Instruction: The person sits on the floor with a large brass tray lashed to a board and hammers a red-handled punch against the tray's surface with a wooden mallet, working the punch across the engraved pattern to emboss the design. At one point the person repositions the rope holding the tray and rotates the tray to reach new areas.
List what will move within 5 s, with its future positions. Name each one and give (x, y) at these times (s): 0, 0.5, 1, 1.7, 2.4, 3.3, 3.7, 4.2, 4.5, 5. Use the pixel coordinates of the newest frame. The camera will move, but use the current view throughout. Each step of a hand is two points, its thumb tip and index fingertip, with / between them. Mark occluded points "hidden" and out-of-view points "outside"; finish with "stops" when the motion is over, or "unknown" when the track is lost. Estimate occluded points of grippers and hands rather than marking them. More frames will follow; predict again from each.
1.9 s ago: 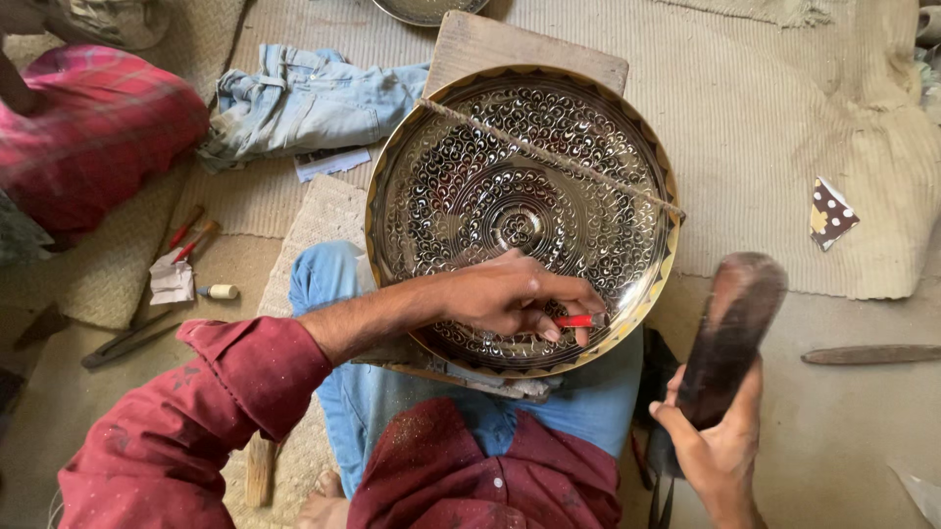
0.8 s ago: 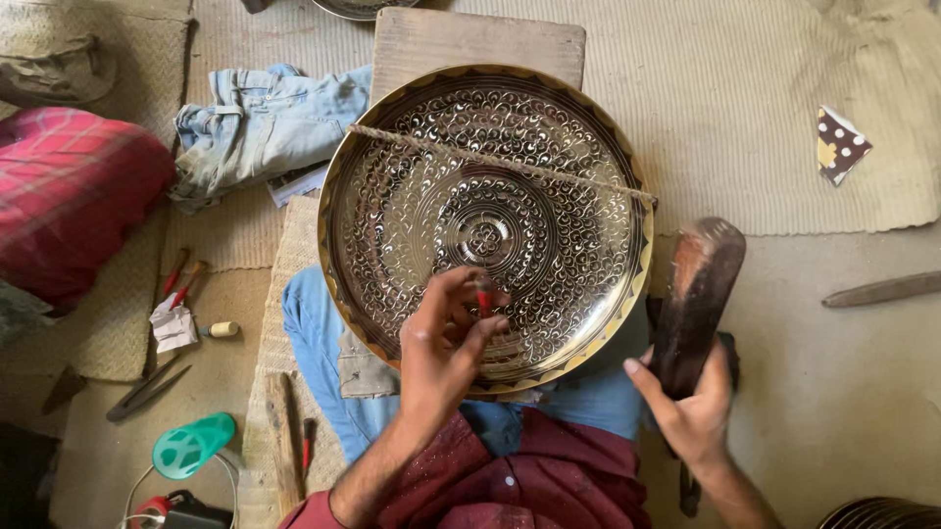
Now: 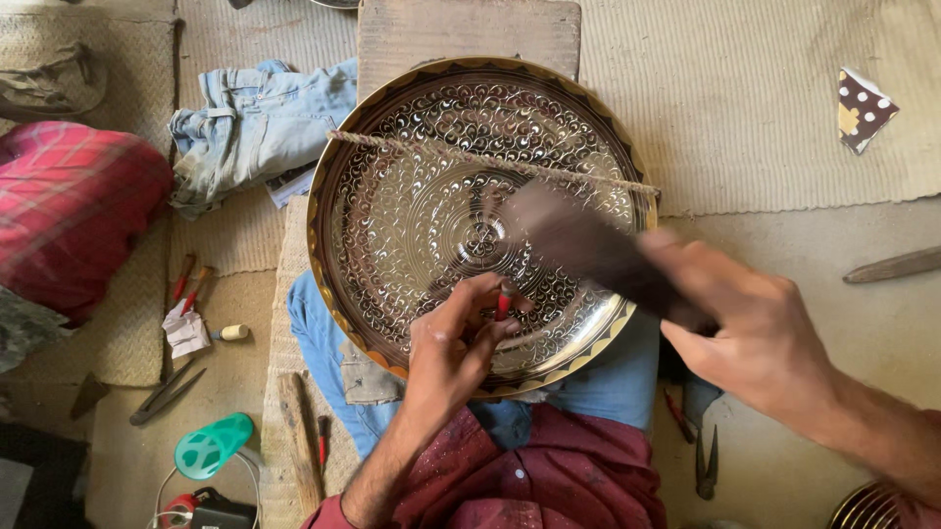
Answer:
dark wooden mallet: (625, 264) (639, 288) (620, 242) (626, 284) (604, 273) (601, 238) (594, 242) (627, 278) (603, 241) (630, 280)
red-handled metal punch: (503, 304) (501, 304) (498, 307) (495, 307) (475, 298) (487, 298) (484, 297) (481, 301) (480, 300) (447, 297)
left hand: (502, 318)/(506, 279) (497, 318)/(506, 280) (495, 322)/(499, 279) (485, 321)/(494, 279) (487, 311)/(478, 276) (490, 309)/(485, 275) (485, 309)/(480, 275) (474, 311)/(477, 267) (473, 314)/(479, 272) (455, 313)/(455, 277)
right hand: (663, 330)/(651, 239) (692, 321)/(621, 244) (669, 318)/(647, 199) (676, 312)/(618, 234) (670, 323)/(610, 226) (650, 303)/(620, 186) (653, 301)/(608, 192) (682, 298)/(588, 240) (657, 307)/(624, 195) (637, 341)/(664, 252)

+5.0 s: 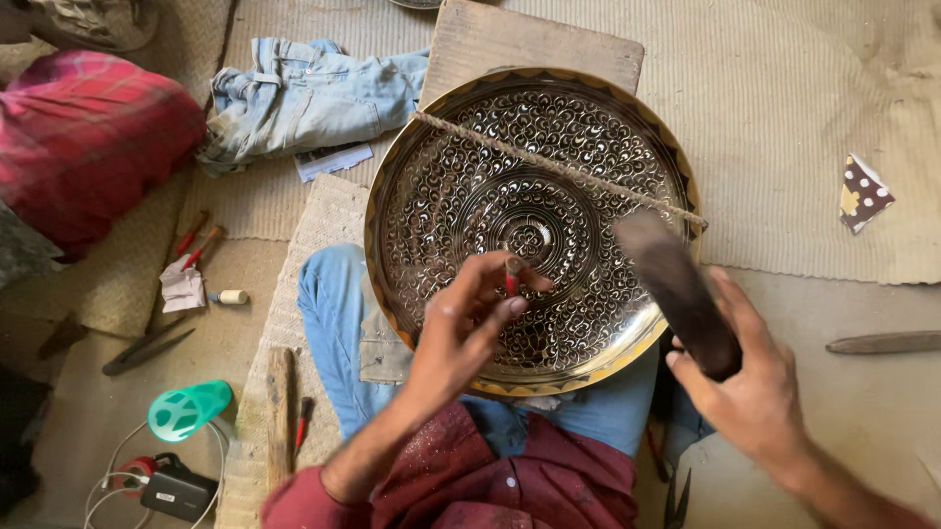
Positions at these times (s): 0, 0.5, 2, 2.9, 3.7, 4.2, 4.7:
dark wooden mallet: (681, 297) (699, 454) (724, 430) (685, 421) (721, 446) (839, 526) (680, 415)
red-handled metal punch: (512, 282) (568, 378) (572, 390) (570, 390) (581, 364) (582, 390) (584, 380)
left hand: (515, 299)/(525, 265) (550, 398)/(600, 373) (558, 413)/(607, 402) (556, 412)/(608, 397) (563, 389)/(610, 354) (570, 414)/(624, 392) (568, 396)/(622, 368)
right hand: (678, 356)/(721, 275) (630, 471)/(669, 456) (679, 472)/(726, 429) (687, 470)/(728, 424) (627, 437)/(645, 440) (706, 474)/(827, 480) (685, 465)/(711, 426)

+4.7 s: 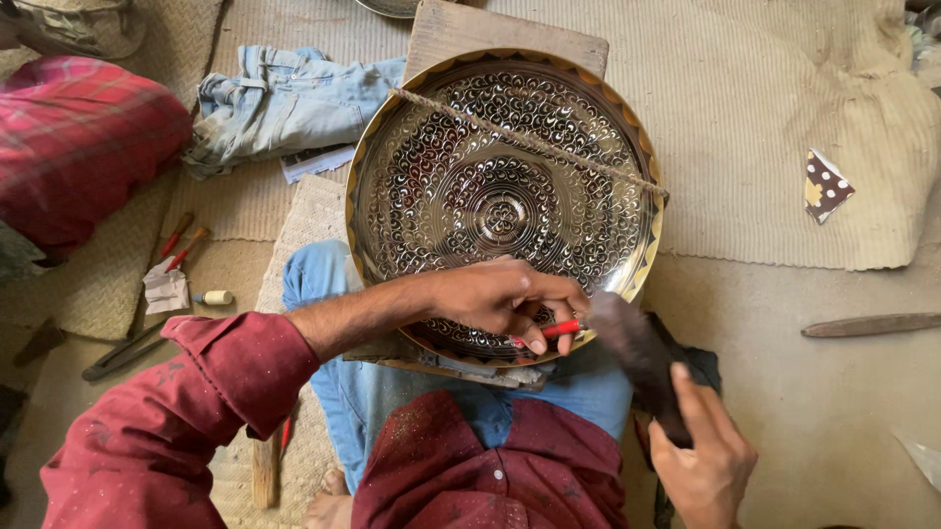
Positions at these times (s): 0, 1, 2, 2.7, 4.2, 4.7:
dark wooden mallet: (651, 370) (666, 359) (711, 359) (700, 350) (655, 312) (714, 308)
red-handled metal punch: (556, 331) (557, 327) (552, 329) (559, 305) (564, 302) (567, 304)
left hand: (541, 346)/(591, 316) (542, 349)/(587, 316) (540, 348)/(583, 319) (553, 333)/(584, 280) (554, 327)/(592, 286) (561, 325)/(596, 282)
right hand: (660, 421)/(678, 374) (674, 402)/(695, 351) (653, 399)/(715, 333) (634, 377)/(683, 347) (668, 365)/(692, 291) (662, 367)/(706, 289)

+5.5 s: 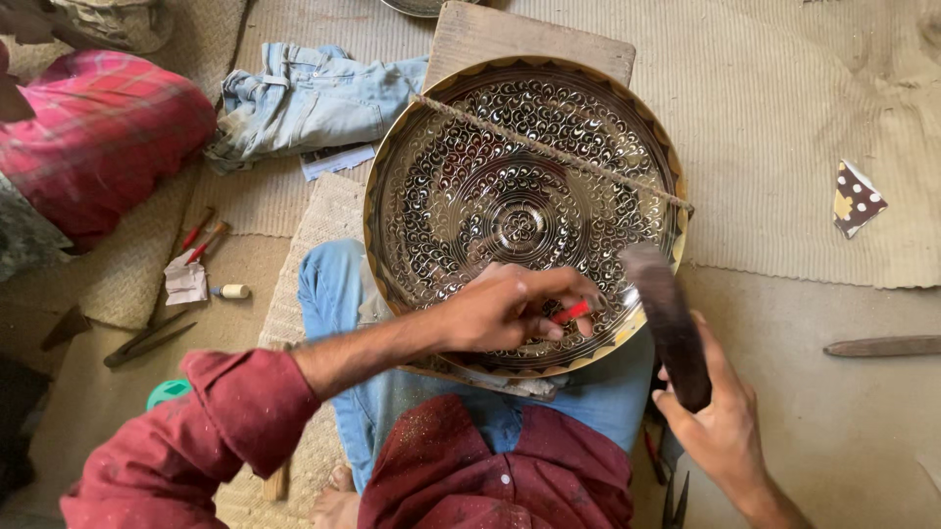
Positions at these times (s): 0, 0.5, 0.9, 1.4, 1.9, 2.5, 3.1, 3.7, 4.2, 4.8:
dark wooden mallet: (670, 329) (708, 310) (765, 252) (665, 242) (669, 293) (667, 294) (655, 289) (758, 279) (661, 299) (657, 286)
red-handled metal punch: (570, 312) (543, 285) (552, 288) (542, 277) (536, 284) (537, 280) (537, 278) (574, 291) (565, 285) (565, 281)
left hand: (558, 331)/(591, 298) (544, 307)/(545, 259) (544, 309)/(558, 265) (542, 294)/(545, 251) (538, 298)/(541, 268) (523, 298)/(542, 256) (522, 295)/(544, 253) (565, 312)/(584, 266) (561, 306)/(579, 264) (547, 297)/(577, 257)
right hand: (661, 394)/(696, 322) (649, 355)/(684, 335) (686, 323)/(740, 265) (686, 312)/(694, 206) (713, 330)/(651, 256) (706, 338)/(653, 253) (697, 336)/(658, 252) (713, 334)/(800, 264) (696, 344)/(673, 268) (696, 340)/(678, 252)

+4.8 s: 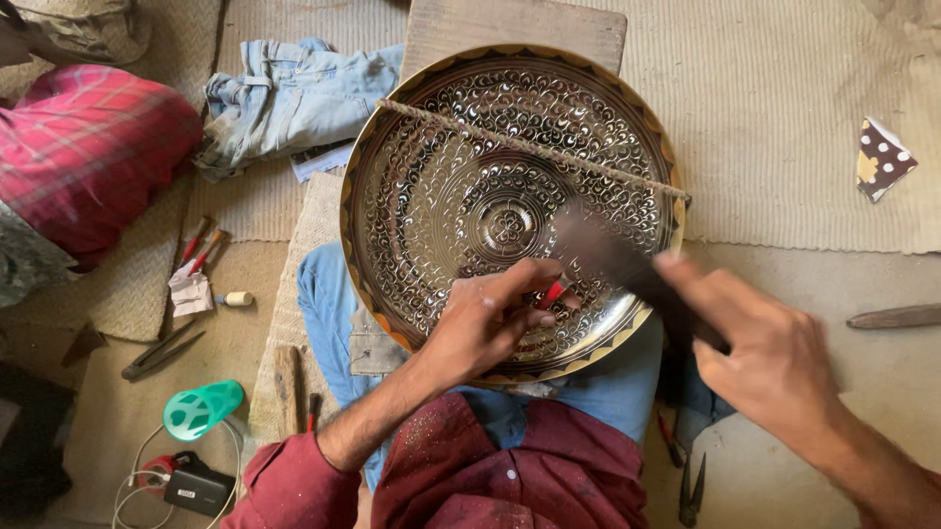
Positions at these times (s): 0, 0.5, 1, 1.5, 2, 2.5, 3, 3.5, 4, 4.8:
dark wooden mallet: (654, 288) (667, 276) (653, 285) (794, 216) (669, 285) (650, 251) (659, 245) (653, 272) (679, 279) (730, 469)
red-handled metal punch: (551, 294) (550, 292) (547, 293) (539, 284) (534, 278) (536, 276) (533, 277) (532, 277) (497, 258) (556, 360)
left hand: (533, 310)/(562, 269) (532, 311)/(562, 269) (526, 308)/(553, 268) (535, 300)/(547, 261) (535, 297)/(535, 262) (535, 293)/(535, 251) (532, 291)/(535, 252) (523, 291)/(539, 251) (510, 271)/(514, 239) (535, 369)/(595, 364)
right hand: (698, 343)/(674, 252) (694, 342)/(705, 236) (701, 344)/(681, 251) (716, 292)/(790, 216) (714, 322)/(652, 244) (695, 309)/(687, 202) (698, 309)/(696, 211) (707, 324)/(678, 232) (679, 345)/(724, 263) (645, 462)/(728, 462)

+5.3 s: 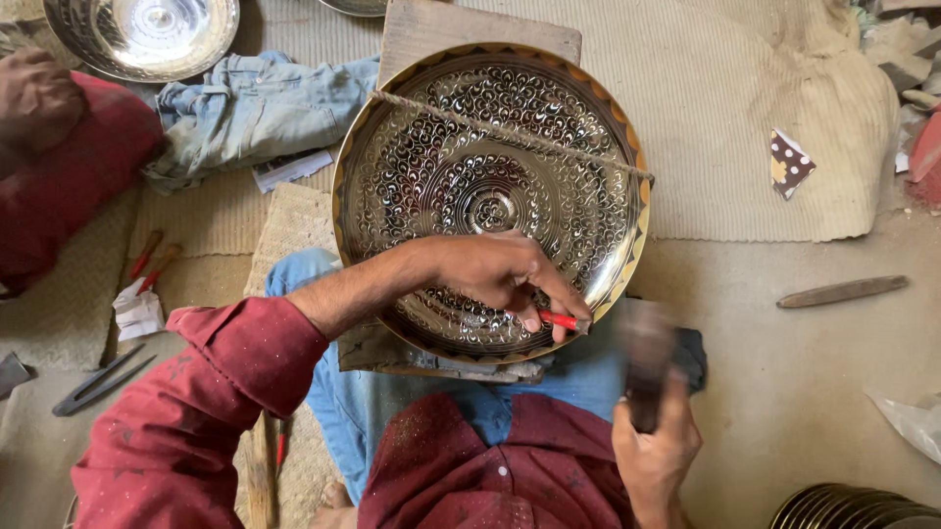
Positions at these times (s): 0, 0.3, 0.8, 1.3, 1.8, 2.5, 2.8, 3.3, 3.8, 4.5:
dark wooden mallet: (645, 367) (652, 361) (666, 364) (649, 362) (755, 385) (643, 258) (676, 188) (653, 226) (610, 193) (645, 225)
red-handled metal punch: (559, 319) (557, 319) (555, 320) (557, 319) (567, 309) (508, 257) (515, 250) (507, 249) stops
left hand: (537, 332)/(591, 319) (536, 333)/(595, 321) (534, 326)/(590, 320) (531, 328)/(591, 321) (545, 314)/(593, 304) (520, 275)/(502, 229) (518, 265)/(514, 223) (517, 266)/(504, 227) (519, 255)/(510, 217) (516, 256)/(505, 214)
right hand: (627, 399)/(685, 366) (632, 392)/(675, 360) (637, 392)/(687, 356) (647, 395)/(673, 358) (662, 385)/(711, 368) (679, 302)/(684, 235) (684, 243)/(721, 156) (693, 257)/(615, 186) (668, 252)/(610, 170) (668, 247)/(618, 157)

